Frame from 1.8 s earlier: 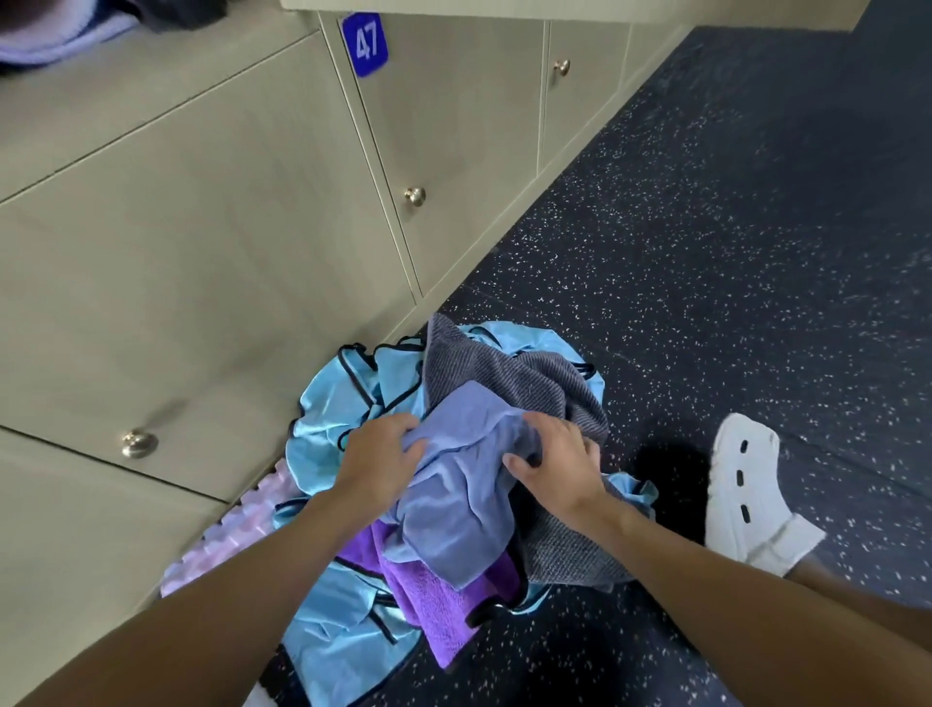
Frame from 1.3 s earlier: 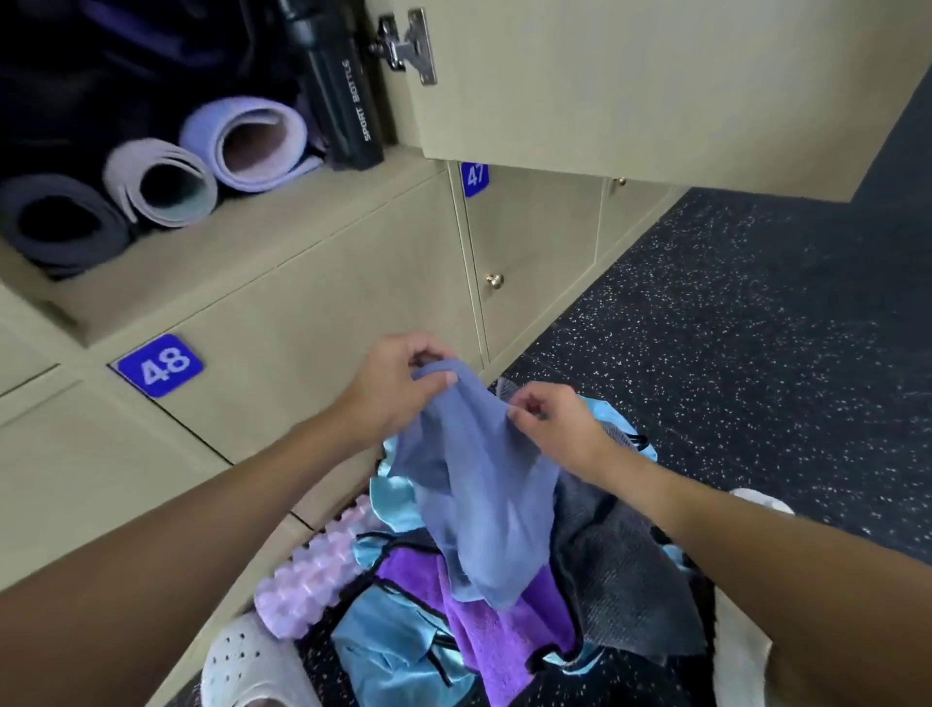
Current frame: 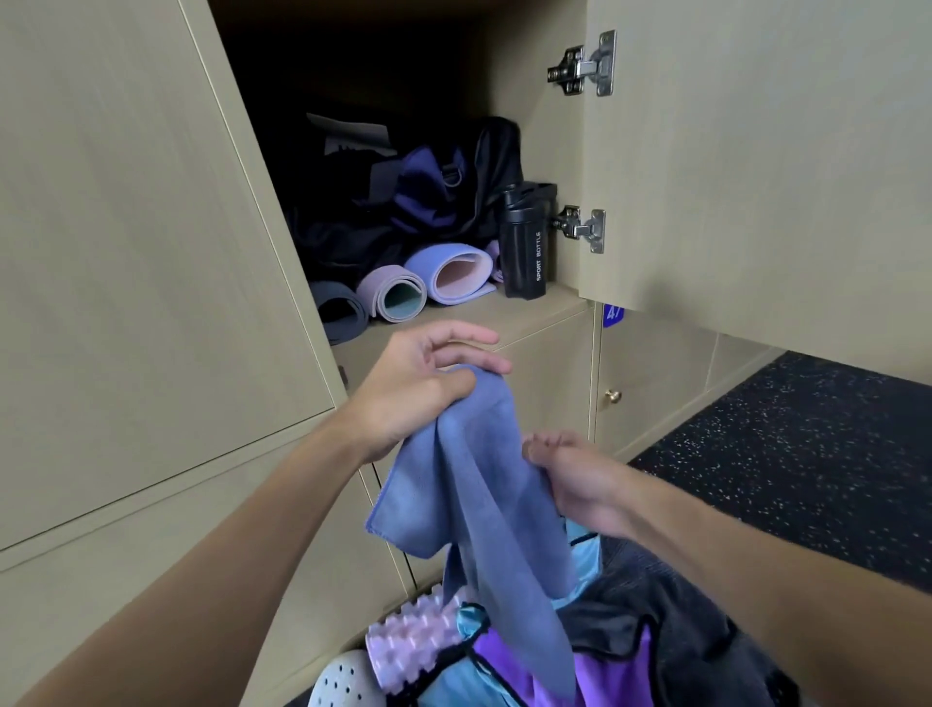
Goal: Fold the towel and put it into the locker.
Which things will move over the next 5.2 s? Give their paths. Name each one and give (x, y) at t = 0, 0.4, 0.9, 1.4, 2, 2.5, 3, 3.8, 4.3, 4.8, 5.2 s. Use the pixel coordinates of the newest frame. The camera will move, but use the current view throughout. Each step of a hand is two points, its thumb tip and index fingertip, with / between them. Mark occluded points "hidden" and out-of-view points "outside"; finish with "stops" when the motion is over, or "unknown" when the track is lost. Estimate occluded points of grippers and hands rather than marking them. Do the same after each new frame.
periwinkle blue towel: (481, 503) (573, 499) (526, 430) (499, 426) (472, 418) (479, 442) (519, 402) (534, 417) (533, 486) (541, 451) (572, 463)
left hand: (458, 387)/(494, 347) (513, 361)/(524, 414) (486, 344)/(532, 304) (458, 312)/(486, 252) (458, 329)/(495, 261) (447, 328)/(480, 262) (391, 326)/(399, 309) (424, 315)/(407, 317) (454, 371)/(418, 365) (468, 392)/(474, 366) (542, 378)/(528, 318)
right hand: (513, 451)/(505, 463) (557, 347)/(557, 373) (589, 385)/(581, 404) (542, 427)/(538, 451) (521, 465)/(509, 497) (513, 499)/(505, 468) (658, 347)/(648, 327) (658, 351)/(670, 328) (620, 363)/(624, 324) (626, 360)/(624, 346) (542, 387)/(545, 383)

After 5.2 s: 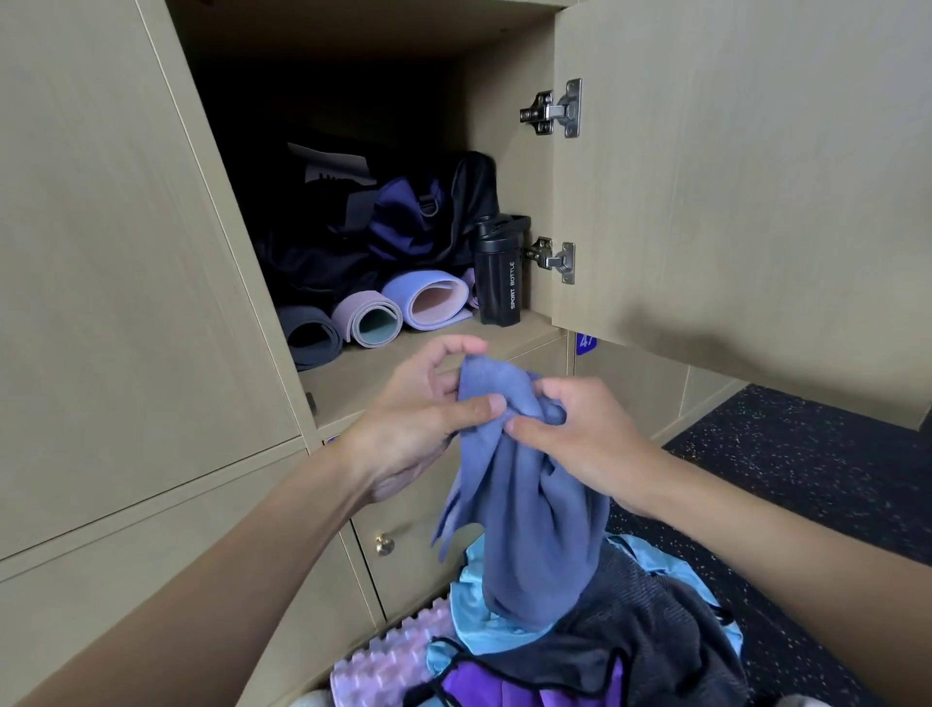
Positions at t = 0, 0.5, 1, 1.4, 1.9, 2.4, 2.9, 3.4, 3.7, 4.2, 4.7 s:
periwinkle blue towel: (532, 496) (504, 481) (476, 448) (503, 447) (520, 496) (521, 451) (457, 391) (399, 369) (375, 369) (364, 368) (371, 364)
left hand: (502, 411)/(490, 350) (397, 367)/(420, 357) (391, 374)/(386, 340) (397, 413)/(386, 419) (484, 377)/(515, 405) (462, 378)/(461, 346) (422, 372)/(410, 345) (371, 377)/(363, 352) (388, 385)/(362, 364) (378, 384)/(346, 355) (385, 383)/(352, 365)
right hand: (503, 419)/(507, 415) (589, 435)/(575, 409) (598, 453)/(578, 422) (635, 377)/(645, 408) (495, 448)/(477, 436) (513, 416)/(513, 390) (475, 371)/(490, 337) (389, 373)/(391, 347) (381, 376)/(366, 350) (388, 379)/(373, 349) (415, 378)/(410, 346)

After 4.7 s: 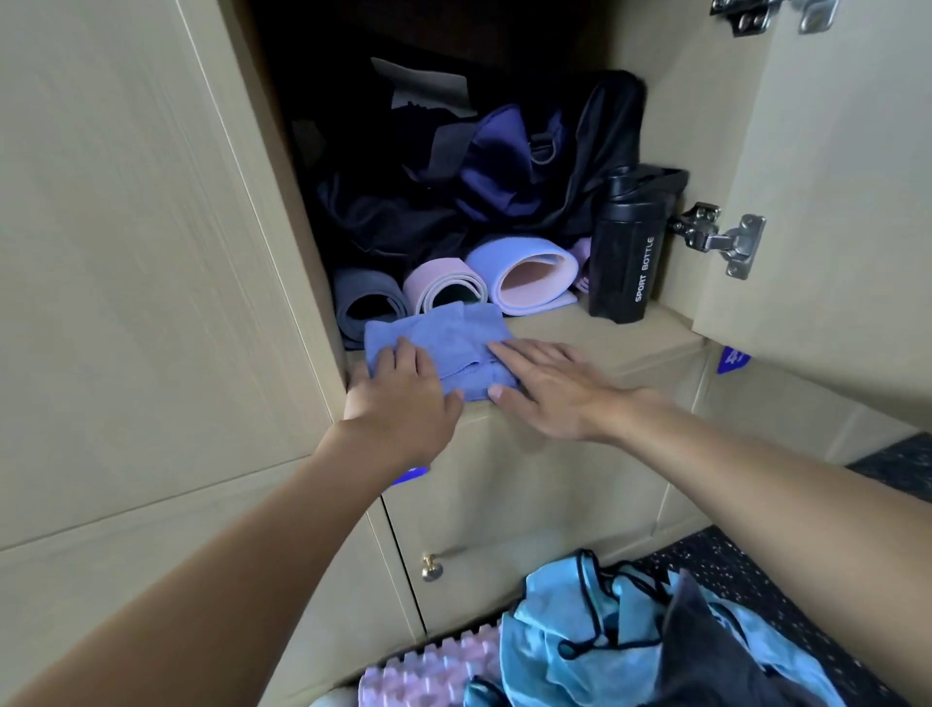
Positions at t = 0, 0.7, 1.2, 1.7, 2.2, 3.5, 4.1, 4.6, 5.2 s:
dark gray striped towel: (714, 656) (714, 656) (714, 656) outside outside outside outside outside outside
left hand: (453, 385)/(415, 354) (572, 626)/(564, 592) (590, 621)/(592, 594) (623, 675)/(634, 631) (701, 636)/(693, 645) (687, 516)/(691, 450) (725, 519)/(695, 432) (614, 390)/(580, 361) (469, 396)/(483, 379)
right hand: (493, 385)/(491, 337) (625, 647)/(619, 620) (625, 627)/(629, 603) (696, 664)/(725, 620) (733, 598)/(736, 604) (686, 410)/(674, 407) (719, 392)/(709, 392) (632, 476)/(630, 483) (847, 383)/(805, 400)

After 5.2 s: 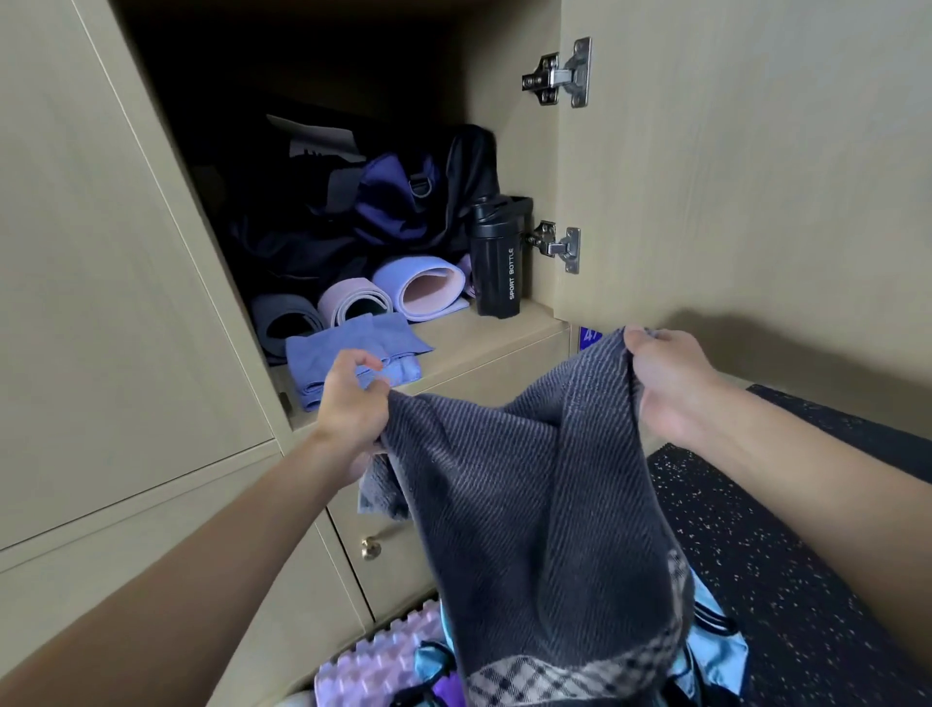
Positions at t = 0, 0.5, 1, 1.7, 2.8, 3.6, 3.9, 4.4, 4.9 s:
dark gray striped towel: (539, 518) (522, 489) (522, 516) (511, 465) (513, 518) (522, 489) (534, 542) (500, 517) (560, 458)
left hand: (380, 379)/(388, 363) (480, 376)/(477, 337) (419, 377)/(448, 364) (357, 385)/(347, 351) (445, 356)/(443, 394) (446, 389)/(469, 370) (543, 449)/(548, 405) (470, 405)/(508, 410) (514, 391)/(481, 335)
right hand: (625, 332)/(603, 346) (488, 436)/(489, 421) (540, 386)/(535, 380) (637, 358)/(633, 371) (569, 379)/(576, 393) (603, 402)/(579, 426) (555, 447)/(497, 418) (564, 499)/(561, 463) (560, 330)/(589, 291)

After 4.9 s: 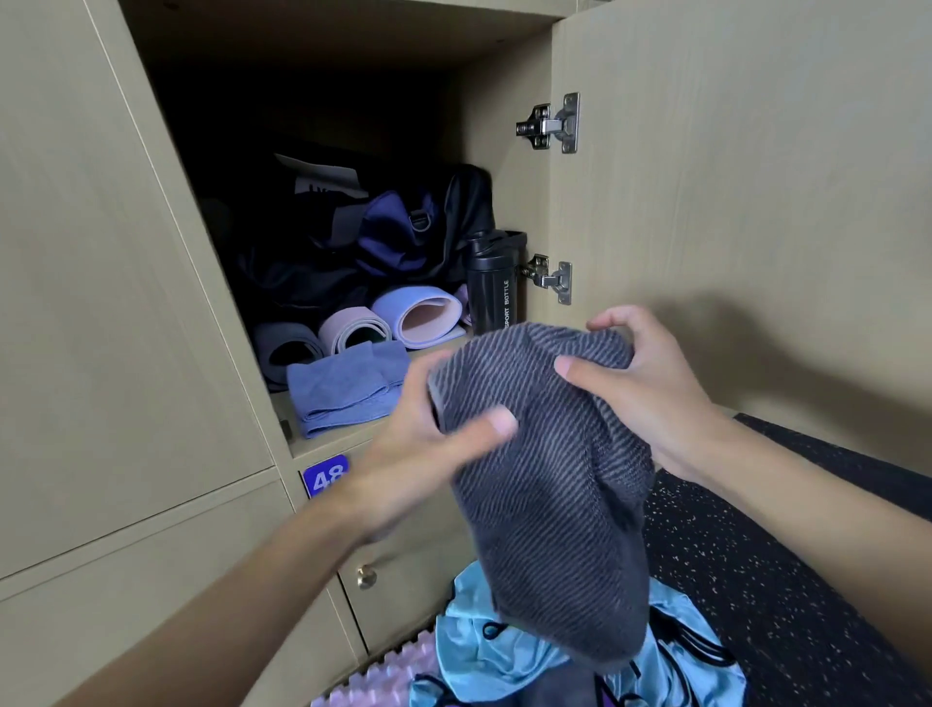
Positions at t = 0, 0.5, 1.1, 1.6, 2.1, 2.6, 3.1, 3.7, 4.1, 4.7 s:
dark gray striped towel: (553, 488) (517, 525) (527, 499) (512, 456) (472, 423) (413, 379) (366, 373) (351, 371) (359, 373) (351, 368)
left hand: (510, 422)/(479, 368) (504, 417)/(429, 343) (474, 474)/(469, 406) (438, 373)/(442, 376) (427, 398)/(394, 330) (365, 347)/(349, 302) (378, 376)/(352, 335) (365, 384)/(345, 339) (368, 382)/(347, 339) (384, 384)/(359, 337)
right hand: (553, 363)/(579, 327) (540, 396)/(553, 342) (552, 459)/(545, 383) (541, 367)/(567, 341) (490, 350)/(507, 324) (436, 359)/(434, 306) (378, 353)/(378, 309) (380, 391)/(368, 335) (384, 331)/(406, 301) (374, 342)/(389, 300)

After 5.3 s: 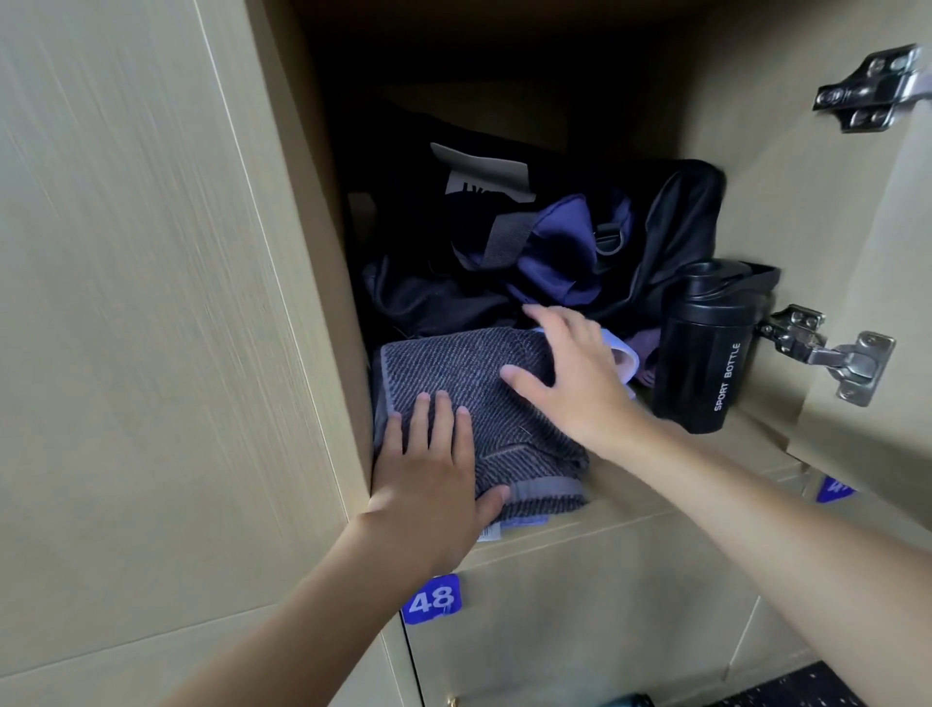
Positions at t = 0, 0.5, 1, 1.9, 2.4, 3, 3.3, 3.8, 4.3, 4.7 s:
dark gray striped towel: (481, 415) (479, 390) (474, 415) (484, 422) (473, 398) stops
left hand: (502, 477)/(461, 396) (462, 430)/(435, 353) (497, 432)/(474, 382) (492, 440)/(476, 384) (682, 686)/(646, 581) outside outside outside (742, 641)/outside (773, 645)/(684, 506)
right hand: (502, 367)/(528, 302) (523, 376)/(510, 342) (510, 420)/(501, 372) (522, 471)/(535, 381) (707, 705)/(708, 604) outside outside outside outside outside

